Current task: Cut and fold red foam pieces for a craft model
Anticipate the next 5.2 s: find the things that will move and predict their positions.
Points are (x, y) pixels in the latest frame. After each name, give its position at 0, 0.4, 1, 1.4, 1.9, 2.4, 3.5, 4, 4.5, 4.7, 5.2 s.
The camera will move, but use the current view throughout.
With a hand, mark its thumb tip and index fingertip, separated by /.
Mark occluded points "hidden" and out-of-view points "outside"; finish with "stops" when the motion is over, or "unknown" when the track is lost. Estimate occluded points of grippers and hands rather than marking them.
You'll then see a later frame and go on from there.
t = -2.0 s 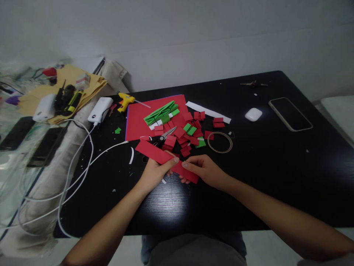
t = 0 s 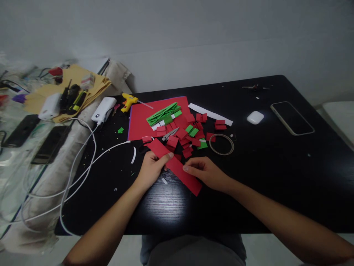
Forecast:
long red foam strip: (174, 165) (182, 175) (184, 178) (189, 185) (190, 186) (191, 188) (185, 177) (183, 175) (171, 162) (171, 161) (165, 157)
left hand: (173, 153)/(169, 163) (181, 159)/(175, 168) (179, 157)/(172, 163) (183, 161)/(177, 168) (179, 158)/(176, 164) (185, 163)/(180, 168) (169, 149)/(166, 156) (183, 159)/(178, 165) (169, 147)/(169, 153) (183, 159)/(179, 162) (174, 152)/(171, 160)

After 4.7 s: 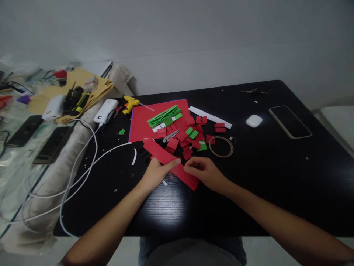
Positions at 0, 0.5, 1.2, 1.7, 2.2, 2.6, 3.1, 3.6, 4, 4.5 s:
long red foam strip: (171, 163) (165, 159) (166, 160) (165, 159) (158, 153) (170, 163) (162, 156) (169, 163) (159, 155) (170, 163)
left hand: (183, 160)/(179, 164) (174, 154)/(171, 162) (176, 157)/(175, 163) (176, 157)/(174, 164) (166, 149)/(164, 160) (180, 160)/(177, 167) (171, 152)/(168, 163) (179, 159)/(175, 169) (167, 150)/(165, 160) (174, 154)/(171, 166)

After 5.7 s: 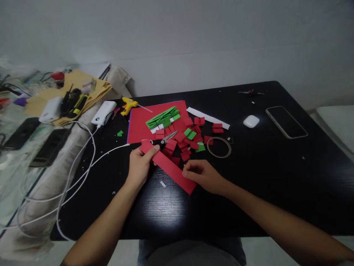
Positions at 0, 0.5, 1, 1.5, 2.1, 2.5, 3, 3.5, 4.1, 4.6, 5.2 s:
long red foam strip: (168, 166) (169, 163) (168, 166) (180, 180) (182, 180) (182, 181) (182, 181) (185, 181) (182, 177) (176, 170) (152, 153)
left hand: (158, 146)/(157, 155) (179, 162)/(177, 163) (159, 146)/(158, 147) (173, 155)/(170, 160) (184, 166)/(180, 169) (165, 151)/(164, 152) (185, 169)/(182, 168) (172, 155)/(170, 160) (167, 152)/(164, 158) (179, 162)/(176, 163) (155, 145)/(151, 149)

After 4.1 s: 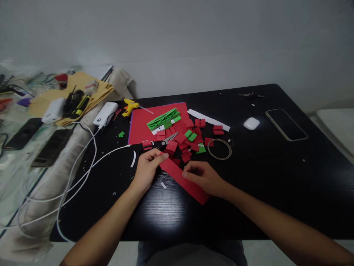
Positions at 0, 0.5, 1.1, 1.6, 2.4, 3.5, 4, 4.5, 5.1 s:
long red foam strip: (183, 179) (177, 172) (153, 154) (169, 165) (177, 173) (173, 168) (172, 169) (156, 155) (172, 169)
left hand: (168, 154)/(165, 160) (180, 164)/(177, 164) (156, 146)/(153, 151) (173, 159)/(171, 161) (161, 148)/(158, 151) (177, 159)/(174, 160) (181, 164)/(178, 166) (161, 147)/(159, 148) (173, 156)/(170, 158)
right hand: (182, 174)/(185, 178) (183, 173)/(185, 177) (184, 174)/(187, 178) (184, 170)/(187, 170) (183, 174)/(187, 178) (184, 172)/(185, 177) (186, 176)/(186, 176) (187, 174)/(188, 174) (184, 177)/(187, 182)

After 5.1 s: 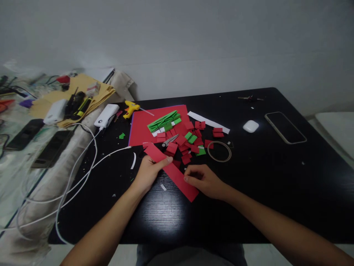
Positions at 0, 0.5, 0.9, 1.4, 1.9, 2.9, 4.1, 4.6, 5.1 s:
long red foam strip: (172, 171) (179, 179) (183, 183) (191, 170) (188, 173) (184, 169) (189, 185) stops
left hand: (173, 158)/(170, 159) (169, 154)/(166, 159) (166, 151)/(166, 157) (176, 161)/(177, 159) (174, 157)/(172, 164) (178, 165)/(178, 170) (184, 170)/(179, 178) stops
right hand: (184, 179)/(187, 184) (183, 179)/(184, 181) (182, 174)/(186, 178) (186, 169)/(183, 172) (184, 166)/(175, 178) (184, 170)/(186, 171) (183, 169)/(189, 175) (183, 168)/(188, 174) (184, 168)/(187, 172)

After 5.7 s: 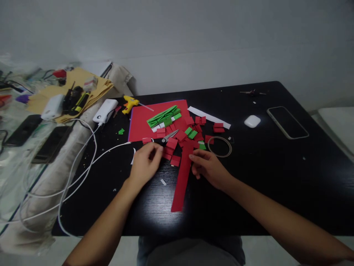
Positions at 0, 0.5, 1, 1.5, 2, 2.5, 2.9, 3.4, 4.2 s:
long red foam strip: (183, 176) (184, 153) (197, 140) (202, 137) (198, 142) stops
black-handled scissors: (164, 140) (163, 140) (165, 131) (178, 150) stops
left hand: (162, 149)/(163, 152) (154, 151)/(151, 147) (158, 151)/(157, 144) (176, 171)/(168, 164) (175, 163)/(166, 168) (174, 165)/(166, 170) stops
right hand: (189, 157)/(191, 157) (198, 142)/(197, 146) (214, 134)/(210, 139) (216, 131)/(213, 134) (209, 137)/(208, 139) stops

